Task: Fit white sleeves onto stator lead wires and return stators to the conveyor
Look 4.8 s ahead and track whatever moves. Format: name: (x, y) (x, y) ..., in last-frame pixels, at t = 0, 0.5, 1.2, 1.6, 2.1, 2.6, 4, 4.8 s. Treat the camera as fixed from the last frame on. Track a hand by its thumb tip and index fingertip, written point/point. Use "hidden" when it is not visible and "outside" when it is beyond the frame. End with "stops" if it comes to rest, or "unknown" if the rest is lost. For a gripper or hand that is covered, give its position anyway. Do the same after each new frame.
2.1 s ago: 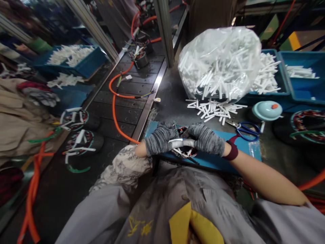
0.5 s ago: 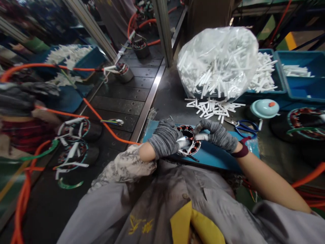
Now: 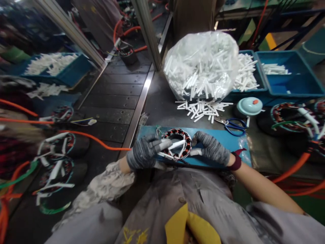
stator with orange cable: (176, 144) (172, 137) (173, 138) (174, 137) (173, 138) (173, 136) stops
white sleeve: hidden hidden (197, 141) (184, 155) (186, 152) (188, 148) (187, 142) (188, 141)
white sleeve: hidden hidden hidden hidden hidden (203, 123) (196, 132) (184, 136)
left hand: (168, 164)/(172, 142) (188, 145)/(178, 123) (169, 156)/(175, 151) (171, 160)/(177, 155) (174, 161)/(180, 154) (171, 155)/(175, 144) (172, 146)/(175, 139) (170, 146)/(175, 138)
right hand: (189, 153)/(191, 145) (207, 117)/(208, 114) (195, 142)/(192, 141) (188, 161)/(178, 155) unknown

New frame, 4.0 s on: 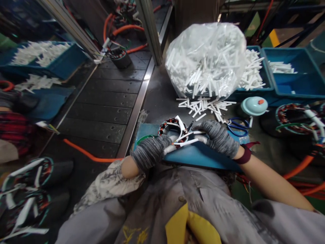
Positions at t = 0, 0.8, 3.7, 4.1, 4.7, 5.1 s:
stator with orange cable: (173, 134) (173, 133) (47, 153) stops
stator with orange cable: (120, 58) (120, 58) (118, 84) (126, 112) (179, 149) (180, 146)
white sleeve: (199, 132) (186, 136) hidden hidden hidden hidden
left hand: (174, 146)/(177, 138) (172, 146)/(176, 137) (131, 83)/(124, 80) (135, 116)/(129, 108) (165, 120)/(175, 110) (163, 124)/(173, 113)
right hand: (195, 136)/(191, 130) (192, 129)/(190, 137) (212, 156)/(200, 151) (212, 154)/(204, 151) (172, 159)/(164, 151) (191, 134)/(182, 131)

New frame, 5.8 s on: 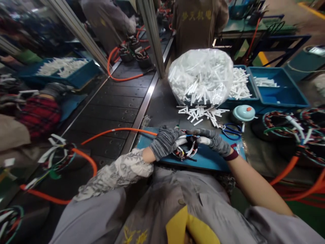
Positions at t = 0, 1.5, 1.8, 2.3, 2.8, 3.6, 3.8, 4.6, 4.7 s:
stator with orange cable: (185, 145) (185, 146) (179, 143) (177, 139) stops
white sleeve: hidden hidden hidden hidden (201, 142) (184, 142) (185, 141) (192, 142) (193, 142)
left hand: (186, 139)/(185, 134) (187, 151)/(187, 133) (175, 151)/(176, 135) (178, 153)/(180, 131) (172, 150)/(174, 143) (172, 145)/(177, 140) (175, 146)/(179, 140) stops
right hand: (195, 140)/(187, 133) (197, 149)/(200, 145) (190, 147)/(194, 142) (198, 124)/(196, 123) (198, 143)/(196, 140) (188, 141)/(187, 143) (190, 140)/(198, 147) unknown

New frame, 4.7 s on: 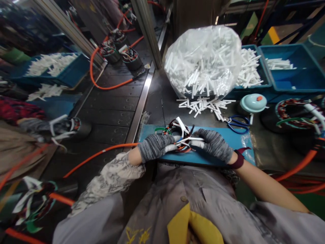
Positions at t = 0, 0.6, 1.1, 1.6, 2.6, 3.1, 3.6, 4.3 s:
stator with orange cable: (179, 137) (179, 135) (177, 129) (174, 130) (176, 129) (175, 130) (173, 129) (176, 129)
white sleeve: (196, 139) (196, 139) (197, 127) (198, 128) (201, 130) (202, 131) stops
white sleeve: hidden hidden (210, 131) (201, 140) (196, 137) (195, 144) (194, 143) (200, 142)
left hand: (175, 145)/(180, 138) (176, 151)/(176, 135) (184, 144)/(188, 132) (186, 144)/(189, 133) (188, 142)/(191, 133) (187, 142)/(191, 133) (186, 142)/(192, 130) (183, 146)/(185, 133)
right hand: (189, 142)/(192, 140) (196, 116)/(195, 114) (206, 132)/(206, 127) (196, 141)/(192, 135) (201, 142)/(199, 136) (195, 145)/(194, 150) (195, 144)/(192, 144) (220, 139)/(215, 140)

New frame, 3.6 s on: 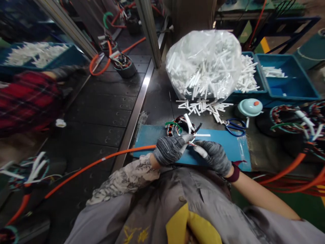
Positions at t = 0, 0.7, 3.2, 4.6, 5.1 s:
stator with orange cable: hidden (186, 131) (89, 127) stops
stator with orange cable: (124, 66) (124, 66) hidden (210, 157) (202, 158)
left hand: (186, 144)/(194, 133) (183, 148)/(185, 135) unknown
right hand: (195, 147)/(192, 146) (220, 142)/(214, 142) (214, 146)/(208, 143) (204, 164)/(199, 147) (200, 154)/(191, 146)

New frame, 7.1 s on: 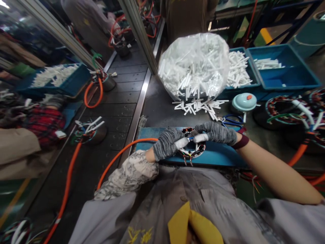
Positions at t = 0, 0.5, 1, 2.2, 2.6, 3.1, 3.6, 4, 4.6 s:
stator with orange cable: (191, 142) (193, 143) (186, 142) (175, 138) (176, 138) (176, 138) (176, 138) (176, 137) (171, 136)
white sleeve: hidden hidden hidden (205, 141) (202, 143) (191, 141) (189, 140) (185, 137) (186, 129)
left hand: (189, 138)/(181, 146) (201, 140)/(187, 138) (177, 155)/(180, 140) (175, 148)/(182, 143) (178, 147)/(183, 141) (180, 151)/(180, 143) (181, 149)/(181, 142) (183, 145)/(177, 143) (179, 148)/(175, 132)
right hand: (193, 142)/(190, 140) (201, 138)/(199, 135) (198, 147)/(201, 141) (205, 141)/(203, 139) (203, 144)/(201, 142) (194, 142)/(185, 140) (191, 139)/(188, 143) (184, 136)/(182, 136) (188, 134)/(190, 127)

